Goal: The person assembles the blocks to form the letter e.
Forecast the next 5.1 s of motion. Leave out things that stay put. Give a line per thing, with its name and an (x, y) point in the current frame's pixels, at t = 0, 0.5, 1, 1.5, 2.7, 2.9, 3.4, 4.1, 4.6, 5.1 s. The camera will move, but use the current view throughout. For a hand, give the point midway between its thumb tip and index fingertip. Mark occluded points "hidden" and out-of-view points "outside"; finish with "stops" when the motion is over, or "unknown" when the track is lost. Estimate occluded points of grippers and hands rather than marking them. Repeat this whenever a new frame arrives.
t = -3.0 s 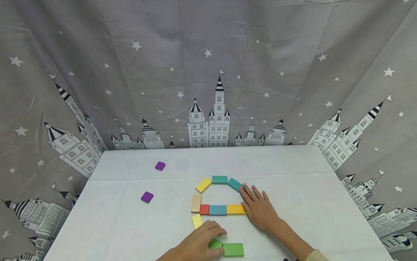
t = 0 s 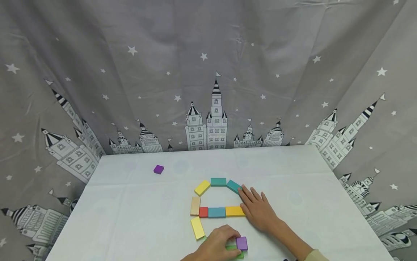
purple square block: (242, 244) (248, 249) stops
left hand: (233, 244) (239, 249) (241, 252) (240, 253) (240, 253) (240, 253) (237, 245) (187, 188) (155, 167) (149, 170)

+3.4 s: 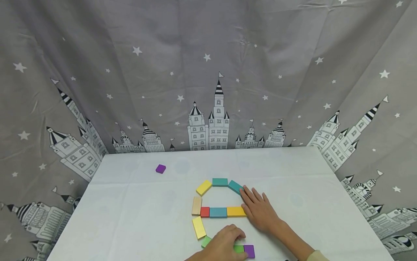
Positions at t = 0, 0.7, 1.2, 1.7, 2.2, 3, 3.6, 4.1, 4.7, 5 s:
purple square block: (161, 169) (161, 169) (161, 169) (160, 168) (169, 171) (219, 196) (251, 232) (259, 245) (260, 248) (260, 249)
left hand: (238, 245) (188, 188) (157, 166) (151, 170) (161, 172) (209, 197) (241, 233) (249, 246) (249, 249) (250, 250)

